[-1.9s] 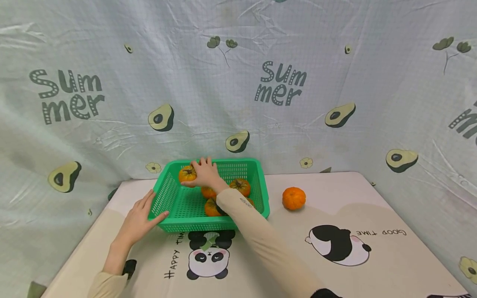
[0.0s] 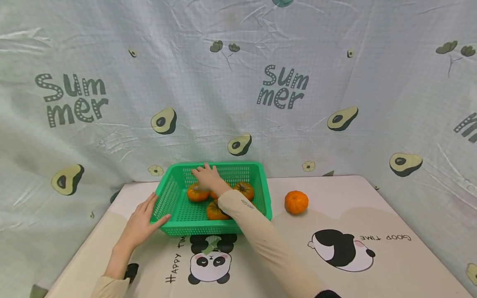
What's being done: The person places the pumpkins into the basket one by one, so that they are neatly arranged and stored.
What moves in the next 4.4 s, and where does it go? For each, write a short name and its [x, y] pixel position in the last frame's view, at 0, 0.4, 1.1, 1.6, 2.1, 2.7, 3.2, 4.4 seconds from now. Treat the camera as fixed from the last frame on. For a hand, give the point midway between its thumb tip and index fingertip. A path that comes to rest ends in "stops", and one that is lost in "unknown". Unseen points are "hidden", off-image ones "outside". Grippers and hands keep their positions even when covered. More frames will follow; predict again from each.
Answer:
right hand: [187, 181] [187, 174] [217, 177] [257, 197] [284, 194] [294, 192] [291, 193] [286, 207]

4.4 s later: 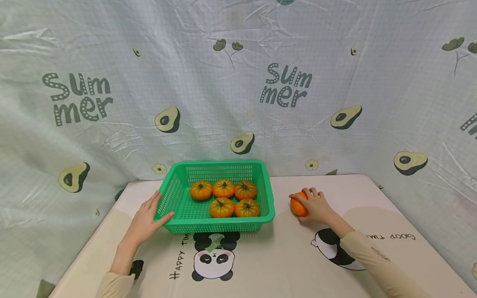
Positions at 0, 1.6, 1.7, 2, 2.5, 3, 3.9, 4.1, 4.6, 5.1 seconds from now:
small orange pumpkin: [300, 204] [309, 206] [309, 206] [308, 202] [299, 196] [288, 189] [258, 181] [250, 178] [226, 177] [207, 180]
right hand: [289, 206] [299, 206] [299, 205] [299, 201] [290, 195] [278, 190] [248, 182] [239, 179] [215, 178] [196, 182]

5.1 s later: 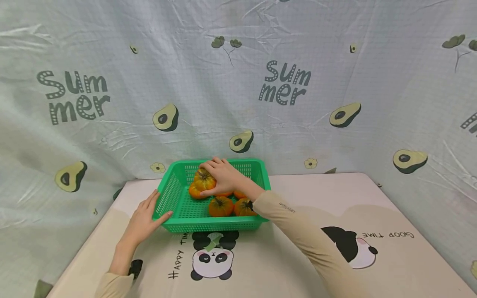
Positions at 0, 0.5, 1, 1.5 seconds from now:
small orange pumpkin: [206, 180] [196, 189] [192, 196] [194, 201]
right hand: [195, 181] [185, 191] [184, 199] [186, 202]

